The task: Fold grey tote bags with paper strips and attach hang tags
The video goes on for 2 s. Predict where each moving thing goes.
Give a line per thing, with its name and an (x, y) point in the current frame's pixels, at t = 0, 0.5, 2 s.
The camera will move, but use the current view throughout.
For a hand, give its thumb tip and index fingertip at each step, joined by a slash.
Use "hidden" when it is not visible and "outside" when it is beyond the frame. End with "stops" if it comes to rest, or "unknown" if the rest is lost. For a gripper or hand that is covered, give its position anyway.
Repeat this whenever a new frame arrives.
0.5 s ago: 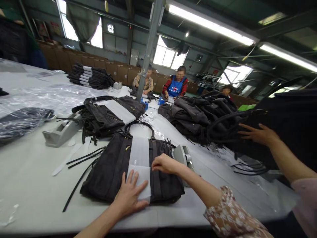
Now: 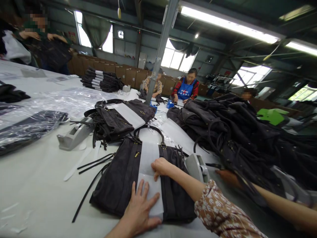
dark grey tote bag with white paper strip: (145, 180) (145, 180) (151, 183)
left hand: (160, 222)/(158, 193) (160, 222)/(159, 196) (136, 181)/(134, 165)
right hand: (156, 180)/(157, 173) (152, 184)/(151, 173) (161, 163)/(167, 153)

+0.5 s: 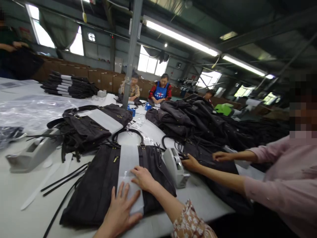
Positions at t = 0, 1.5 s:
left hand: (140, 214)/(139, 192) (112, 183)/(110, 168)
right hand: (131, 182)/(130, 173) (137, 160)/(142, 150)

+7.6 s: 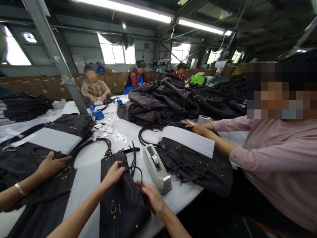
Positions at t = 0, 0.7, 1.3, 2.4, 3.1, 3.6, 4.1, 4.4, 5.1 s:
dark grey tote bag with white paper strip: (87, 195) (79, 203) (68, 221) (66, 222) (55, 231) (46, 217) (32, 198) (40, 211) (32, 214)
left hand: (126, 166)/(124, 164) (120, 164)/(122, 162) (121, 179)/(122, 170) (125, 213)/(125, 193) outside/(47, 222) outside outside outside outside
right hand: (141, 187)/(133, 181) (118, 179)/(116, 180) (134, 212)/(128, 216) (128, 214)/(117, 214) unknown

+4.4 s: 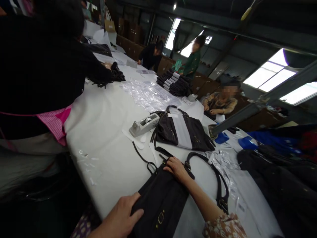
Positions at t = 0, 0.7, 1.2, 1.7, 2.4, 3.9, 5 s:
dark grey tote bag with white paper strip: (181, 208) (180, 206) (186, 205) (188, 202) (192, 205) (194, 205) (181, 208)
left hand: (145, 206)/(145, 202) (148, 202)/(142, 205) (142, 207)/(146, 194) (162, 162)/(164, 164) (172, 159)/(171, 160) (175, 166)/(173, 164) (167, 170)/(167, 169)
right hand: (164, 166)/(168, 167) (165, 167)/(168, 167) (166, 175)/(167, 158) (172, 166)/(173, 167) (187, 166)/(186, 162) (182, 165)/(183, 165) (180, 191)/(172, 187)

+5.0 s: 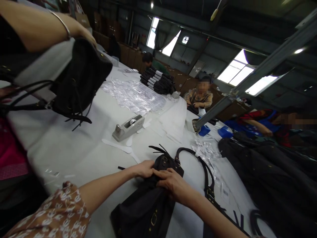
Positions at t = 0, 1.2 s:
dark grey tote bag with white paper strip: (171, 210) (167, 189)
left hand: (155, 172)/(155, 171) (133, 201)/(133, 205)
right hand: (169, 193)/(160, 191) (163, 168)/(151, 164)

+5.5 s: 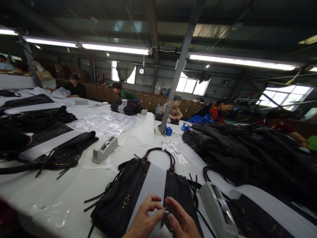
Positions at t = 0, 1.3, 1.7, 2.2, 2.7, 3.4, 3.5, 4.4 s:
dark grey tote bag with white paper strip: (150, 194) (152, 193) (152, 186) (153, 183) (154, 183) (151, 180) (151, 180) (152, 175)
white hang tag: (164, 217) hidden hidden hidden (166, 175) (161, 176) (161, 175) (148, 163)
left hand: (163, 208)/(163, 212) (147, 159)/(147, 156) (141, 181)/(136, 183) (148, 158)/(147, 163) (145, 158)/(144, 158) (144, 158)/(146, 159) (143, 158)/(145, 160) (145, 154)/(145, 152)
right hand: (169, 218)/(165, 200) (158, 166)/(156, 169) (153, 160)/(151, 162) (150, 160)/(149, 162) (150, 160)/(148, 162) (147, 156)/(145, 159) (147, 156)/(145, 159) (145, 152)/(144, 154)

